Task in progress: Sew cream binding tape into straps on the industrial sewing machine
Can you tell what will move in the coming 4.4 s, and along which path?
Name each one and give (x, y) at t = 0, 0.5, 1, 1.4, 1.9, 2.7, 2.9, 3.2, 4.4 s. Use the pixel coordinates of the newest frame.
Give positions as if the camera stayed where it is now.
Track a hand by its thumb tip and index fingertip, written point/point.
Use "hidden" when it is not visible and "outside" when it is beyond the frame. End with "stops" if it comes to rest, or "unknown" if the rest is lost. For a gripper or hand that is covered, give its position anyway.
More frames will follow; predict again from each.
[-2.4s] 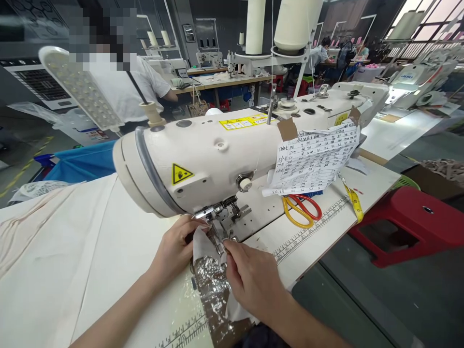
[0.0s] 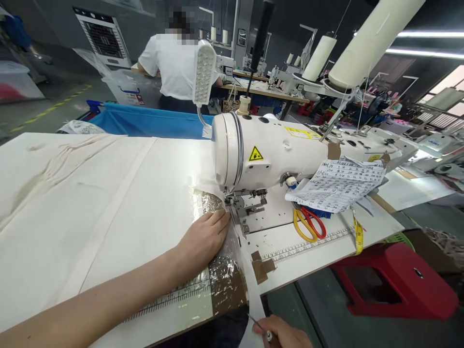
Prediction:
wooden-handled awl: hidden hidden hidden (262, 276) (252, 252) (245, 244) (232, 260) (216, 279) (240, 230)
sheer white fabric piece: (252, 295) (250, 305) (241, 309) (235, 299) (231, 280) (227, 269) (218, 274) (216, 269) (222, 244)
left hand: (218, 235)/(232, 220) (217, 224)/(231, 214) (220, 218)/(229, 211) (218, 217)/(229, 213) (218, 218)/(229, 212) (219, 221)/(229, 211) (223, 221)/(230, 212) (224, 209)/(224, 213) (228, 207)/(225, 212)

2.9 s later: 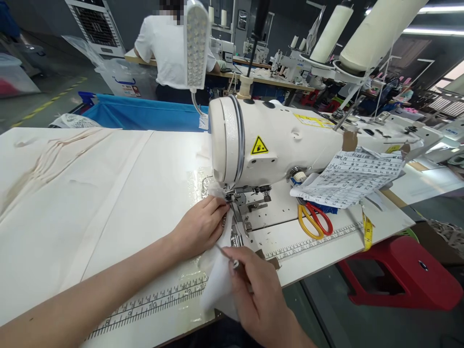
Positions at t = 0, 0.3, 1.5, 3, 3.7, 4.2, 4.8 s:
wooden-handled awl: (233, 262) (217, 285) (242, 228) (241, 227) (239, 224) (259, 290) (261, 292)
sheer white fabric piece: (220, 276) (217, 271) (223, 242) (223, 241) (225, 242) (235, 275) (239, 275)
left hand: (224, 218)/(231, 208) (225, 205)/(224, 210) (229, 204)/(226, 209) (227, 205)/(224, 206) (223, 205)/(227, 209) (223, 223)/(233, 214) (226, 230)/(234, 213)
right hand: (234, 270)/(221, 251) (226, 289)/(211, 268) (246, 235)/(239, 223) (245, 234)/(239, 222) (243, 233)/(239, 222) (266, 301)/(254, 286) (271, 303)/(254, 281)

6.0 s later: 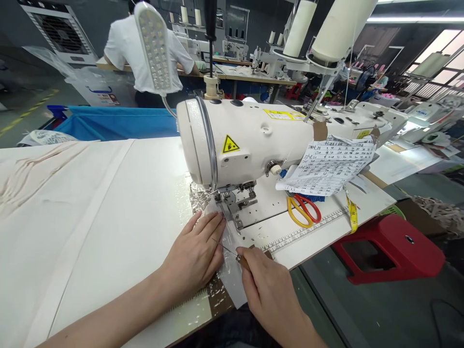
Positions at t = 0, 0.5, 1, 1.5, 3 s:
wooden-handled awl: (240, 258) (232, 245) (235, 252) (267, 244) (263, 242)
sheer white fabric piece: (229, 256) (221, 247) (221, 244) (210, 214) (199, 194)
left hand: (222, 241)/(229, 222) (215, 227)/(221, 210) (222, 234)/(225, 217) (225, 237)/(226, 219) (220, 232)/(224, 214)
right hand: (249, 266)/(234, 254) (240, 252)/(227, 243) (242, 261)/(229, 251) (263, 246)/(256, 247) (261, 249)/(257, 234)

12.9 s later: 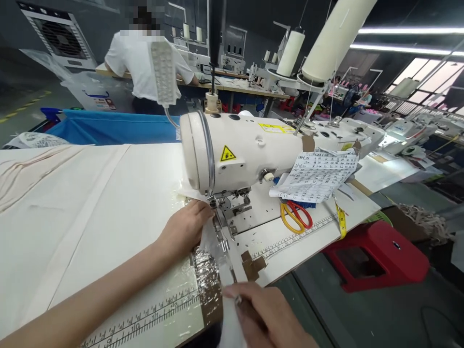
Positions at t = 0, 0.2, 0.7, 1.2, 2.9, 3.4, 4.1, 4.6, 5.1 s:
wooden-handled awl: (240, 302) (245, 253) (225, 230) (222, 230) hidden hidden (250, 280) (242, 263) (235, 249)
sheer white fabric piece: (228, 295) (235, 275) (216, 240) (214, 243) (242, 292) (240, 297) (227, 308) (220, 298) (217, 284)
left hand: (208, 214)/(210, 216) (209, 214)/(210, 217) (210, 215)/(212, 216) (209, 214)/(209, 214) (199, 242)/(219, 223) (201, 229)/(216, 217) (202, 224)/(217, 219) (203, 226)/(216, 221) (206, 228)/(216, 223)
right hand: (246, 300)/(229, 282) (246, 262)/(237, 247) (231, 243)/(223, 228) (227, 241)/(220, 227) unknown

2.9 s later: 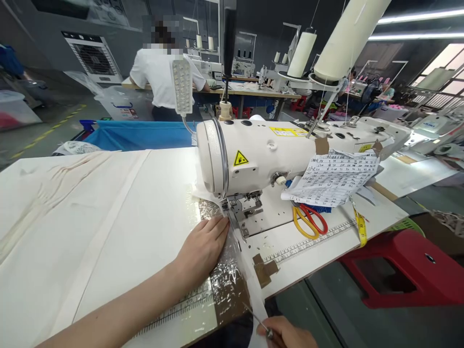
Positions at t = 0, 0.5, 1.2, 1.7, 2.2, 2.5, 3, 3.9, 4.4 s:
wooden-handled awl: hidden hidden (263, 283) (254, 265) (247, 251) (245, 247) (207, 284) (238, 234) (235, 233)
sheer white fabric piece: (254, 295) (253, 299) (240, 309) (233, 298) (230, 284) (229, 275) (207, 292) (225, 254) (224, 255)
left hand: (212, 242)/(231, 224) (214, 230)/(228, 218) (215, 225)/(229, 221) (216, 227)/(229, 222) (219, 229)/(228, 224) (218, 228)/(226, 218) (220, 219)/(223, 223) (221, 212)/(222, 217) (222, 212)/(222, 217)

